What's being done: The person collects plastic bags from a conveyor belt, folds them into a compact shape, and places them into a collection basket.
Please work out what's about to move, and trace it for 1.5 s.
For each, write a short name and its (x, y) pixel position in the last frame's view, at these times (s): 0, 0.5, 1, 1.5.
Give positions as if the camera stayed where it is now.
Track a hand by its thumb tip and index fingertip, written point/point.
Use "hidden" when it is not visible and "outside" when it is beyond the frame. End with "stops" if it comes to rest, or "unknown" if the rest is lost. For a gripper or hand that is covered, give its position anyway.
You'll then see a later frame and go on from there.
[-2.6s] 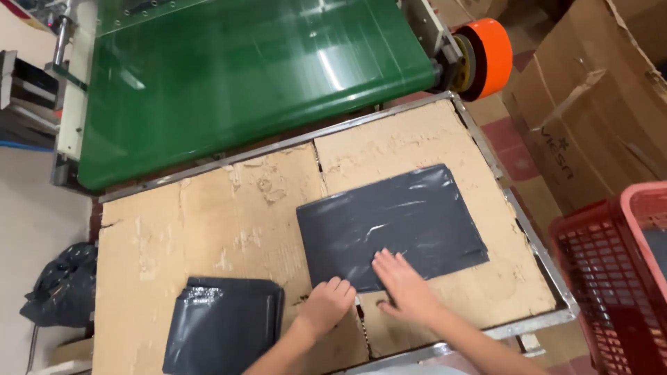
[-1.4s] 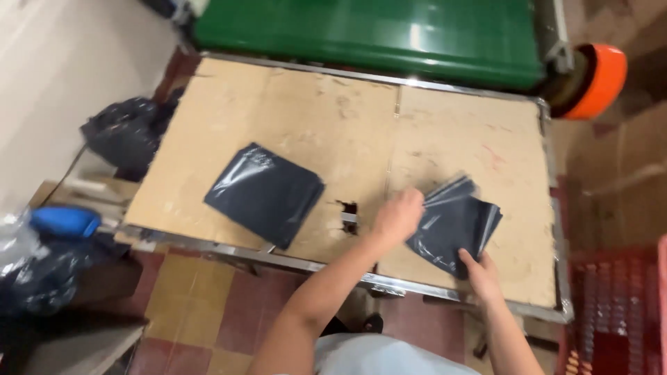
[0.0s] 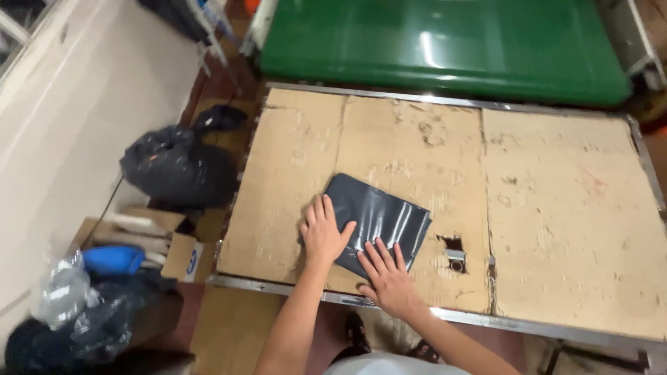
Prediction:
black plastic bag: (373, 224) (449, 254) outside outside
left hand: (353, 221)/(325, 196) (416, 226)/(411, 214) outside outside
right hand: (356, 287)/(358, 253) (477, 262)/(497, 213) outside outside

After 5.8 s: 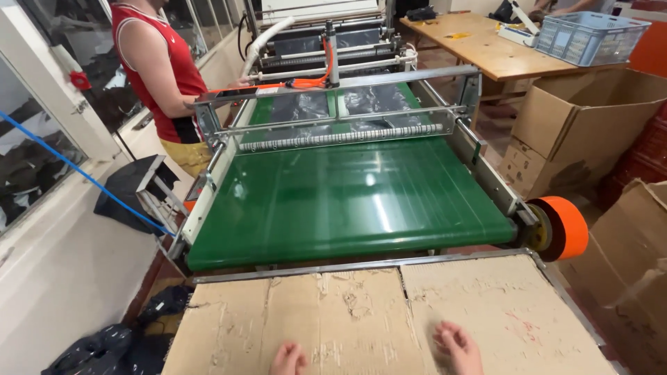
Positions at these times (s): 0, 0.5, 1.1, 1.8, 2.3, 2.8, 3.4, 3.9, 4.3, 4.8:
black plastic bag: (299, 112) (299, 112) (299, 112) outside outside outside outside outside outside outside
left hand: (300, 342)/(299, 347) (299, 277)/(304, 282) (273, 262)/(286, 265) outside outside outside outside outside/(234, 371) outside outside
right hand: (444, 331)/(442, 323) (434, 275)/(430, 277) (438, 242)/(427, 256) unknown

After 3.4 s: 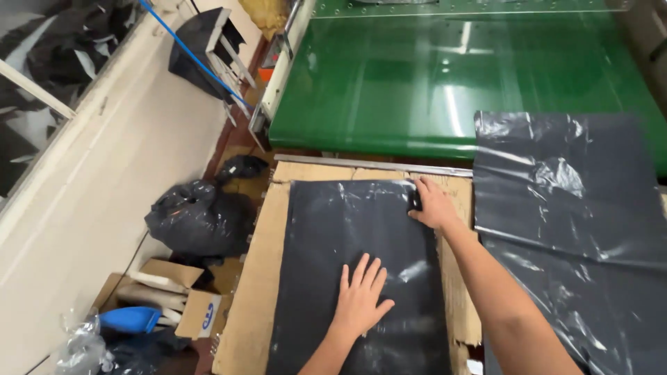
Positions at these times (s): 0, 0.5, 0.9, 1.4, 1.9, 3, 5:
black plastic bag: (360, 276) (363, 316) (340, 335) (347, 338) outside (366, 362) (366, 362)
black plastic bag: (573, 250) (573, 250) (573, 250) (573, 250) (573, 250) (531, 251) outside
left hand: (390, 301)/(382, 271) (279, 248)/(319, 250) (293, 277)/(280, 264) (326, 347)/(319, 303) outside (526, 302)/(491, 280) outside
right hand: (410, 214)/(417, 181) (418, 280)/(418, 274) outside/(411, 353) (387, 313)/(407, 284) outside outside outside

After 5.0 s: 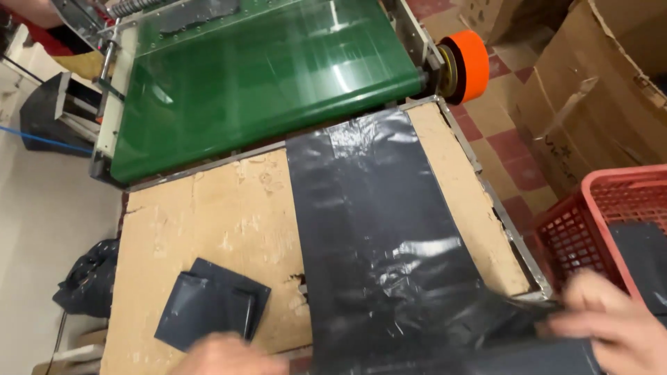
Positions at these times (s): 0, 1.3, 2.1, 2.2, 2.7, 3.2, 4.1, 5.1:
black plastic bag: (212, 307) (212, 307) (212, 307) (212, 307) (212, 307) (212, 307) (212, 307) (269, 309)
black plastic bag: (386, 255) (359, 191) (382, 241) (380, 241) (374, 238) (403, 265) (416, 271) (211, 298)
left hand: outside (363, 195)/(361, 191) (314, 227)/(295, 217) (356, 226)/(342, 207) (354, 307)/(339, 266) (356, 231)/(370, 263) (369, 286)/(355, 282) (176, 281)/(176, 285)
right hand: (553, 339)/(544, 329) (391, 138)/(398, 135) (465, 230)/(454, 229) (408, 214)/(399, 203) (410, 221)/(417, 193) (434, 313)/(433, 325) (457, 262)/(457, 241) (264, 292)/(275, 296)

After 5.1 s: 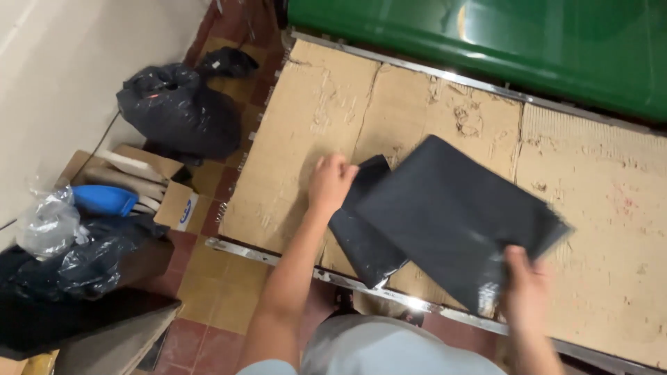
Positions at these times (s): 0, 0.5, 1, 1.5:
black plastic bag: (459, 221) (377, 219) (387, 217) (454, 253)
left hand: (354, 167)/(346, 170) (321, 187)/(317, 181) (373, 191)/(360, 163) (441, 218)/(438, 205)
right hand: (514, 246)/(509, 253) (415, 259)/(429, 240) (361, 295)/(356, 259) (482, 270)/(522, 231)

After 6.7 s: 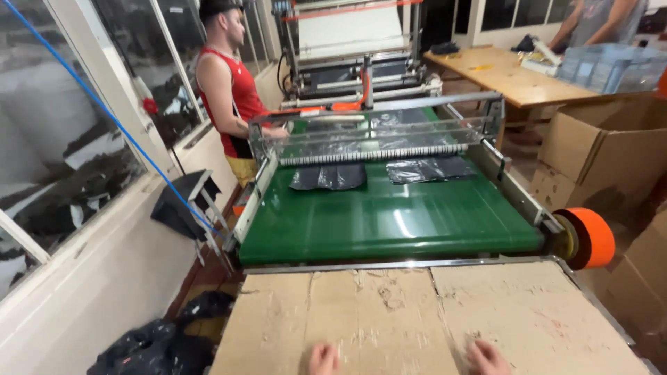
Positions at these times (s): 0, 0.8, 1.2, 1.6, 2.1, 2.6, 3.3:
black plastic bag: (329, 172) (315, 259) (305, 311) outside (314, 351) (315, 337) (317, 349)
black plastic bag: (425, 161) (442, 255) (456, 333) (526, 355) stops
left hand: (334, 343)/(333, 348) (291, 324)/(301, 323) unknown

